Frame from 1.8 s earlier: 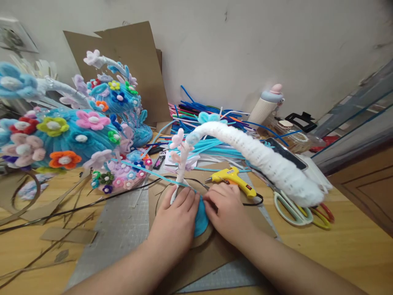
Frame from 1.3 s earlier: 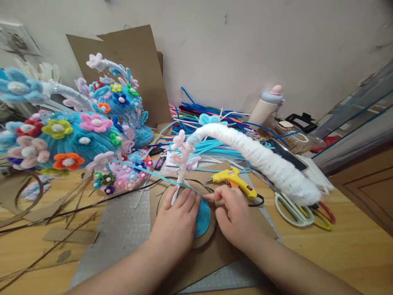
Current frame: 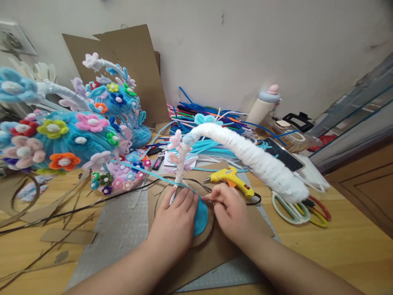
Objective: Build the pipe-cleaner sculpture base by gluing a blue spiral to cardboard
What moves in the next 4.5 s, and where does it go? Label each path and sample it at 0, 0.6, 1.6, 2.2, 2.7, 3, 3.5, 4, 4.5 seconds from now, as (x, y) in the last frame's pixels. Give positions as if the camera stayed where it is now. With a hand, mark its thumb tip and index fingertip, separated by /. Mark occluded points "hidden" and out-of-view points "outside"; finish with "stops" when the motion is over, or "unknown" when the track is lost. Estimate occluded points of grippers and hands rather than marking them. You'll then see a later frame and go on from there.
left hand: (191, 209)/(200, 196) (192, 210)/(199, 197) (191, 209)/(199, 196) (190, 208)/(199, 197) (191, 209)/(200, 197) (190, 209)/(200, 196) (185, 207)/(196, 200) (185, 206)/(194, 202) (183, 203)/(191, 204)
right hand: (217, 203)/(210, 203) (216, 208)/(211, 211) (216, 205)/(212, 199) (218, 203)/(214, 201) (216, 204)/(212, 202) (217, 203)/(209, 201) (211, 209)/(203, 205) (211, 206)/(201, 201) (205, 206)/(194, 201)

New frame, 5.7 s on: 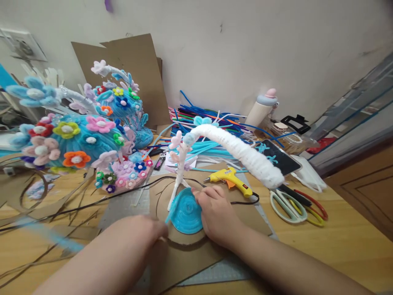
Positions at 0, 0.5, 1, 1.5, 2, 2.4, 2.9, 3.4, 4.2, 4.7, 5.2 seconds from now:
yellow hot glue gun: (230, 179) (230, 179) (230, 179) (230, 179) (230, 179) (230, 179) (230, 179) (230, 179) (230, 178) (247, 166) (258, 166)
right hand: (204, 206)/(191, 197) (202, 208)/(192, 203) (201, 208)/(192, 203) (202, 208)/(191, 200) (206, 203)/(196, 203) (216, 198)/(209, 194) (198, 193)/(194, 192) (239, 169)/(238, 166) (237, 176)/(242, 174) (242, 180)/(243, 183) (242, 178)/(241, 174)

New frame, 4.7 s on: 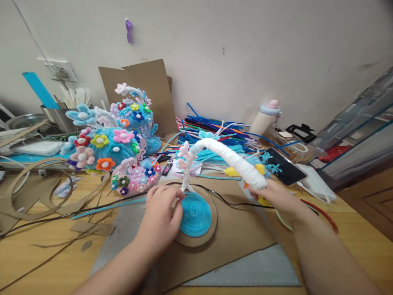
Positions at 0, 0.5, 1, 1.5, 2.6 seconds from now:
yellow hot glue gun: (251, 173) (261, 174) (247, 177) hidden (238, 176)
translucent glue stick: (148, 202) (147, 205) (146, 207) (131, 264) outside
left hand: (179, 202)/(185, 202) (152, 228)/(153, 234) (143, 212)/(141, 217) (136, 236)/(131, 232) (263, 231)/(259, 243)
right hand: (246, 186)/(247, 190) (245, 184)/(244, 181) (235, 187)/(234, 183) unknown

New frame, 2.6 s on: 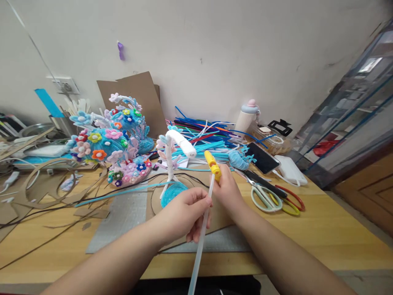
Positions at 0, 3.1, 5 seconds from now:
yellow hot glue gun: (212, 166) (225, 167) (190, 173)
translucent glue stick: (202, 238) (279, 184) (213, 148)
light blue pipe cleaner strand of the spiral: (118, 193) (118, 193) (110, 202)
left hand: (214, 198)/(212, 208) (192, 198)/(195, 203) (169, 200)/(174, 197)
right hand: (213, 176)/(212, 172) (213, 174)/(210, 172) (182, 175)/(188, 180)

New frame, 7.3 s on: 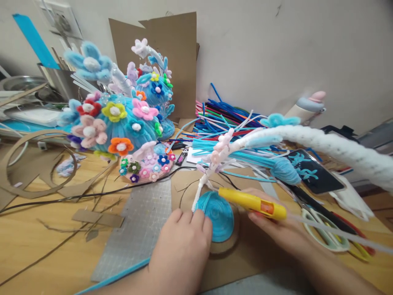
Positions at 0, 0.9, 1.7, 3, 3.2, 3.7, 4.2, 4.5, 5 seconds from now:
yellow hot glue gun: (255, 204) (235, 198) (233, 202) (231, 218) (230, 223) (230, 226) (233, 228) (236, 204) (238, 200)
translucent glue stick: (341, 234) (324, 205) (317, 207) (310, 228) (311, 246) (309, 250) (313, 263) (314, 195) (317, 229)
light blue pipe cleaner strand of the spiral: (117, 276) (119, 275) (114, 279) (110, 282) stops
left hand: (200, 232)/(203, 235) (198, 242)/(199, 240) (196, 243)/(199, 246) (200, 245)/(199, 239) (200, 245)/(200, 243) (198, 245)/(199, 242) (199, 245)/(200, 239) stops
right hand: (246, 213)/(237, 200) (227, 202)/(233, 207) (225, 207)/(227, 210) (221, 225)/(234, 229) (218, 230)/(237, 233) (219, 234)/(232, 233) (223, 236)/(230, 232) (230, 208)/(228, 209) (230, 205)/(233, 203)

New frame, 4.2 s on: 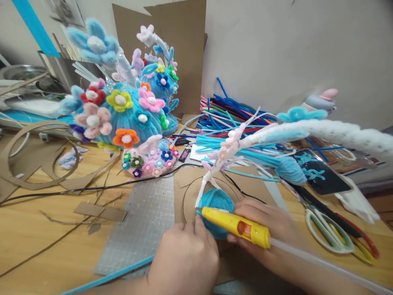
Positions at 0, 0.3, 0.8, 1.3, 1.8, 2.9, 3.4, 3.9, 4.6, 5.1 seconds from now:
yellow hot glue gun: (238, 226) (242, 202) (243, 197) (240, 201) (250, 193) hidden hidden (267, 197) (286, 208) (286, 208)
translucent glue stick: (329, 266) (331, 195) (331, 230) (327, 237) (337, 213) hidden hidden (327, 214) stops
light blue pipe cleaner strand of the spiral: (112, 276) (112, 276) (113, 276) (112, 276) (112, 276) (97, 218) (107, 207) (96, 213) (117, 218) (112, 219)
left hand: (202, 242)/(203, 236) (202, 242)/(204, 233) (200, 241)/(204, 235) (200, 241)/(204, 233) (197, 241)/(202, 238) (186, 198)/(204, 190) (185, 196)/(205, 188) (185, 197)/(203, 188) (198, 186)/(211, 177) (199, 192)/(207, 187)
right hand: (228, 234)/(235, 229) (235, 206)/(232, 206) (235, 203)/(238, 200) (232, 206)/(238, 203) (241, 197)/(246, 198) unknown

